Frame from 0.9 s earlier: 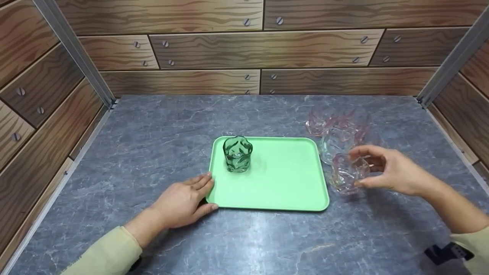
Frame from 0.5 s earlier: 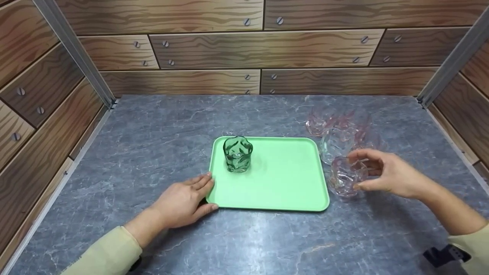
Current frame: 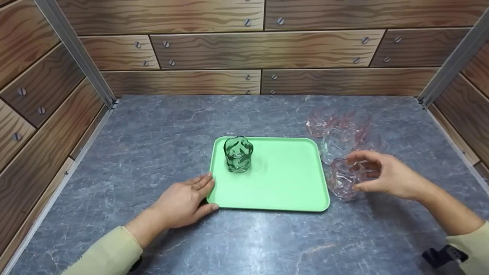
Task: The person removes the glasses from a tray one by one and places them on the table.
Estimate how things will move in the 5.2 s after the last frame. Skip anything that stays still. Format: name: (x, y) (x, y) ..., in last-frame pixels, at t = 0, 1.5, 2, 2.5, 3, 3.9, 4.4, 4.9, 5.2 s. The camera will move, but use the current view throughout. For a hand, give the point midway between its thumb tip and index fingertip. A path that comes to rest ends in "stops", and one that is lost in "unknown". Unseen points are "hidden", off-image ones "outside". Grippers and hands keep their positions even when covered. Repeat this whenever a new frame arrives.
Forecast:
dark green glass: (238, 154) (238, 154) (238, 154) (238, 154) (238, 154) (240, 156) (243, 160) (274, 150) (312, 143)
right hand: (353, 177) (339, 157) (283, 146) (250, 148) (243, 150) (241, 153) (244, 159) (274, 151) (310, 145)

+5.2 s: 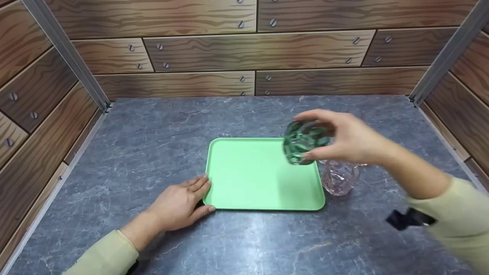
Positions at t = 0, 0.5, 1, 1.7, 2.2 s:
dark green glass: (306, 142) (348, 144) (380, 150) (380, 168) (374, 175)
right hand: (303, 145) (348, 145) (380, 149) (380, 165) (373, 172)

